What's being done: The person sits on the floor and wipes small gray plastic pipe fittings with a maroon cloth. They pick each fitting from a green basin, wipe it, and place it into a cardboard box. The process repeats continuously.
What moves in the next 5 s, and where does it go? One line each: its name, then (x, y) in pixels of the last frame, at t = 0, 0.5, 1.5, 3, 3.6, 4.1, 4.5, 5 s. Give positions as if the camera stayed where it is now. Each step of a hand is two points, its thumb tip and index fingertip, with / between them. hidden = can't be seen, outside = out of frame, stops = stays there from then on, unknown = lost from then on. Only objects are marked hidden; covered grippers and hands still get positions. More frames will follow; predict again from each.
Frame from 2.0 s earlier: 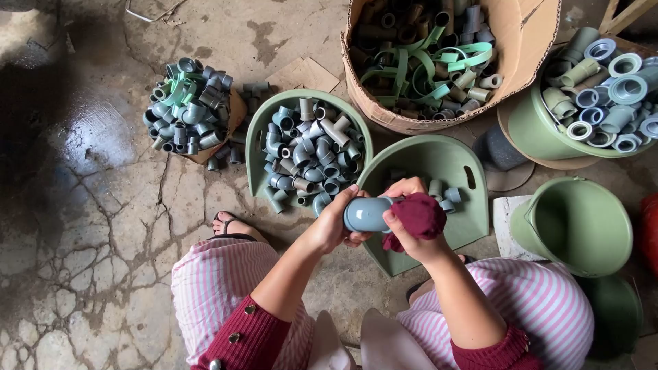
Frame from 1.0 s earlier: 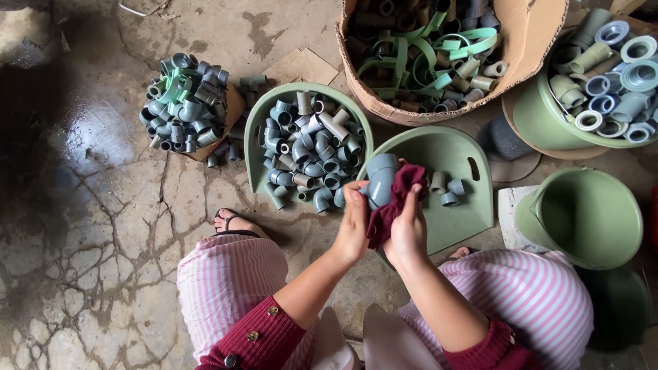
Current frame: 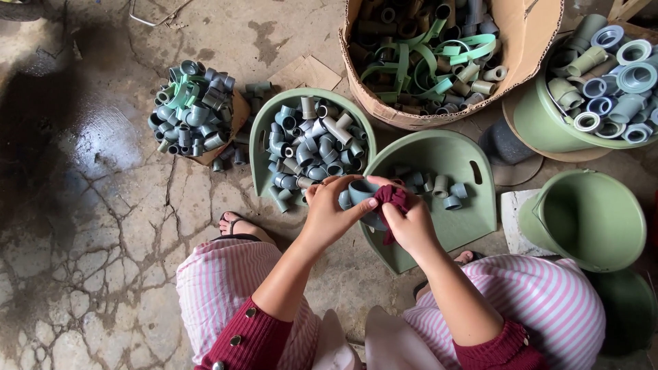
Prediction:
maroon cloth: (393, 203) (395, 196) (405, 215) (400, 223) (408, 227) (408, 195) (398, 93) hidden
blue-gray elbow pipe fitting: (363, 199) (375, 214) (367, 212) (370, 219) (439, 177) stops
left hand: (380, 204)/(364, 176) (387, 242)/(397, 226) (378, 221)/(373, 185) (382, 209)/(368, 204) (359, 240)/(371, 186) (362, 226)/(360, 182) (353, 194)/(340, 161) (328, 150)/(308, 121)
right hand: (388, 205)/(368, 180) (365, 172)/(366, 179) (392, 219)/(395, 222) (389, 215)/(381, 204) (428, 216)/(417, 214) (418, 185)/(417, 186) (394, 81)/(384, 87) (374, 25)/(368, 11)

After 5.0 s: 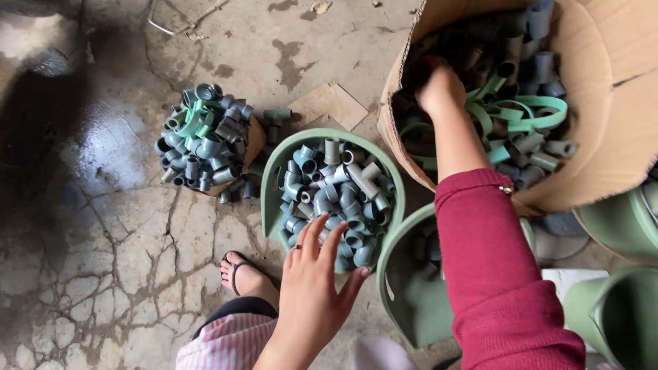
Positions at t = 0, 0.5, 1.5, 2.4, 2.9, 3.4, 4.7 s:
maroon cloth: hidden hidden (460, 213) (437, 313) (403, 225) (435, 269) (421, 297)
gray-green tee pipe fitting: hidden hidden (423, 172) (405, 263) (407, 258) (409, 253) (397, 263)
left hand: (368, 268)/(345, 225) (365, 226)/(351, 194) (354, 280)/(350, 249) (411, 257)/(420, 236) (367, 196)/(390, 209) (392, 257)/(414, 234) (397, 242)/(396, 236)
right hand: (424, 86)/(418, 67) (394, 97)/(403, 76) (465, 182)/(468, 164) (450, 305)/(477, 288) (373, 241)/(387, 202) (430, 240)/(438, 217) (401, 277)/(404, 259)

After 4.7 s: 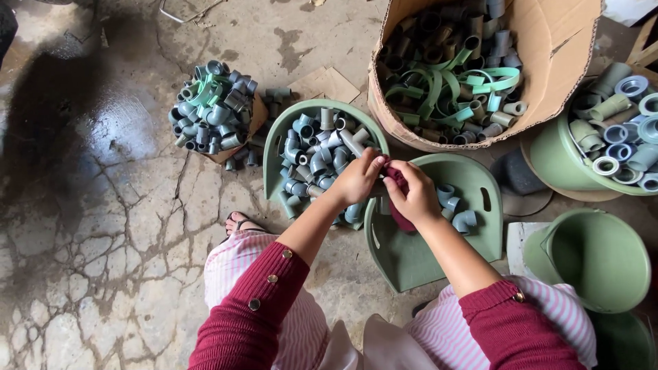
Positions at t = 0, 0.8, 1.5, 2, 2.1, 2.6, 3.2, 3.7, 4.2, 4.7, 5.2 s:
maroon cloth: (398, 192) (395, 172) (418, 161) (383, 164) (384, 165) (432, 151) (402, 155) (395, 148) (400, 164) (304, 312) outside
gray-green tee pipe fitting: (381, 172) (377, 153) (387, 158) (393, 161) (395, 162) (401, 165) (386, 167) (374, 168) (374, 156) (264, 289) outside
left hand: (382, 156)/(382, 158) (367, 149)/(375, 143) (381, 145)/(394, 162) (379, 159)/(382, 172) (380, 160)/(385, 173) (393, 182)/(401, 158) (382, 176)/(391, 171) (374, 173)/(382, 158) (359, 165)/(365, 148) (235, 257)/(248, 254) outside
right hand: (384, 177)/(386, 164) (371, 175)/(397, 130) (441, 132)/(424, 139) (373, 177)/(377, 143) (375, 179)/(379, 143) (428, 138)/(435, 119) (387, 178)/(369, 155) (389, 165)/(387, 137) (407, 144)/(405, 133) (289, 325)/(292, 307) outside

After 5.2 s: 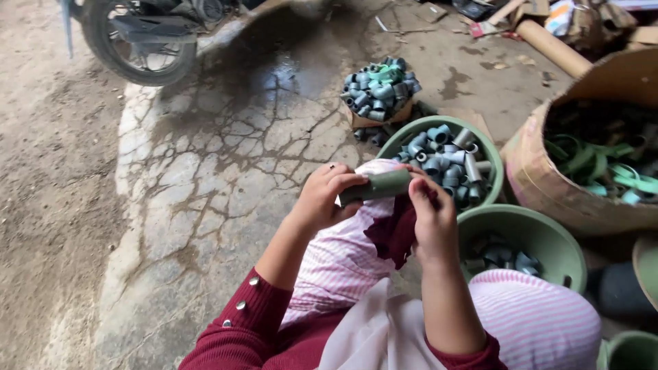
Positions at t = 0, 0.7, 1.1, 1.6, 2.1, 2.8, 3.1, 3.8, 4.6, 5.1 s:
maroon cloth: (396, 228) (466, 229) (555, 213) (592, 226) outside (606, 192) (601, 188) (612, 191) (627, 194) (548, 159)
gray-green tee pipe fitting: (375, 187) (439, 200) (539, 191) (550, 214) (478, 243) hidden hidden hidden hidden (513, 259)
olive-gray tee pipe fitting: hidden hidden hidden hidden hidden hidden hidden hidden (613, 147) (542, 144)
left hand: (364, 205)/(367, 177) (440, 164)/(429, 187) (541, 204)/(547, 184) (542, 208)/(551, 230) (483, 240)/(476, 251) (520, 148)/(522, 144) (622, 150)/(629, 145) (649, 166)/(647, 148) (601, 134)/(608, 128) (534, 160)/(537, 143)
right hand: (413, 179)/(399, 173) (438, 226)/(458, 213) (600, 197)/(582, 196) (586, 204)/(594, 203) (647, 215)/outside (587, 204)/(602, 181) (589, 204)/(605, 177) (582, 232)/(588, 198) (640, 187)/(647, 175) (530, 175)/(540, 159)

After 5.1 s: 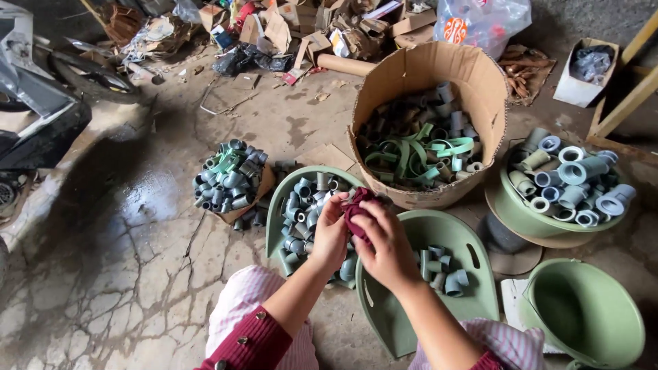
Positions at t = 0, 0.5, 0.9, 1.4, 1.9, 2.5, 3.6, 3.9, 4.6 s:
maroon cloth: (360, 213) (379, 221) (379, 204) (355, 216) (360, 211) (358, 233) (372, 218) (352, 232) (365, 223)
olive-gray tee pipe fitting: (350, 197) (354, 217) (355, 223) (331, 214) (345, 202) (335, 215) (333, 199) (345, 209) (336, 221)
left hand: (356, 210)/(349, 193) (361, 230)/(359, 203) (351, 215)/(350, 196) (331, 199)/(334, 182) (348, 208)/(341, 198) (318, 190)/(341, 188) (330, 198)/(329, 173) (340, 211)/(345, 192) (337, 200)/(356, 209)
right hand: (357, 234)/(352, 219) (375, 216)/(390, 198) (368, 201)/(392, 192) (340, 246)/(353, 207) (354, 222)/(352, 205) (344, 229)/(346, 222) (374, 200)/(367, 205) (340, 234)/(349, 219) (354, 223)/(357, 206)

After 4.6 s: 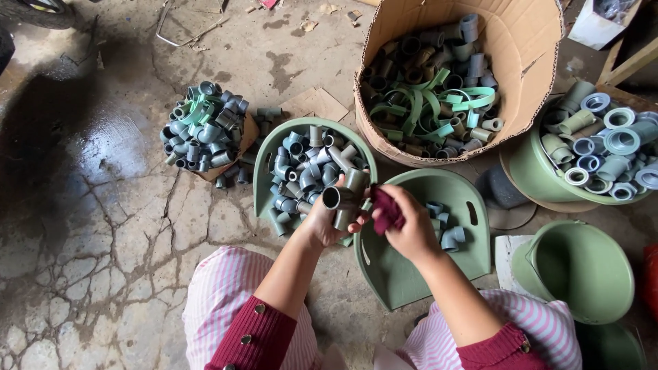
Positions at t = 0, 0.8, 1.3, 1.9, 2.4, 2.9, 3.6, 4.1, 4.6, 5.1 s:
maroon cloth: (387, 210) (384, 216) (412, 183) (363, 236) (409, 211) (383, 240) (378, 249) (424, 213) (397, 253) (496, 188)
olive-gray tee pipe fitting: (347, 199) (370, 231) (361, 197) (341, 190) (369, 206) (352, 238) (370, 216) (402, 250) (374, 224) (404, 219)
left hand: (348, 175)/(369, 185) (365, 209)/(369, 198) (356, 175)/(376, 186) (331, 179)/(338, 178) (376, 207)/(372, 185) (361, 210)/(362, 230) (362, 202)/(387, 217) (409, 242)/(409, 232) (364, 207)/(371, 216) (401, 208)/(390, 215)
right hand: (373, 209)/(377, 187) (374, 212)/(372, 199) (430, 172)/(422, 160) (372, 245)/(351, 220) (391, 211)/(399, 195) (386, 247)/(380, 233) (382, 255)/(370, 233) (424, 201)/(425, 197) (397, 239)/(394, 235) (514, 178)/(503, 174)

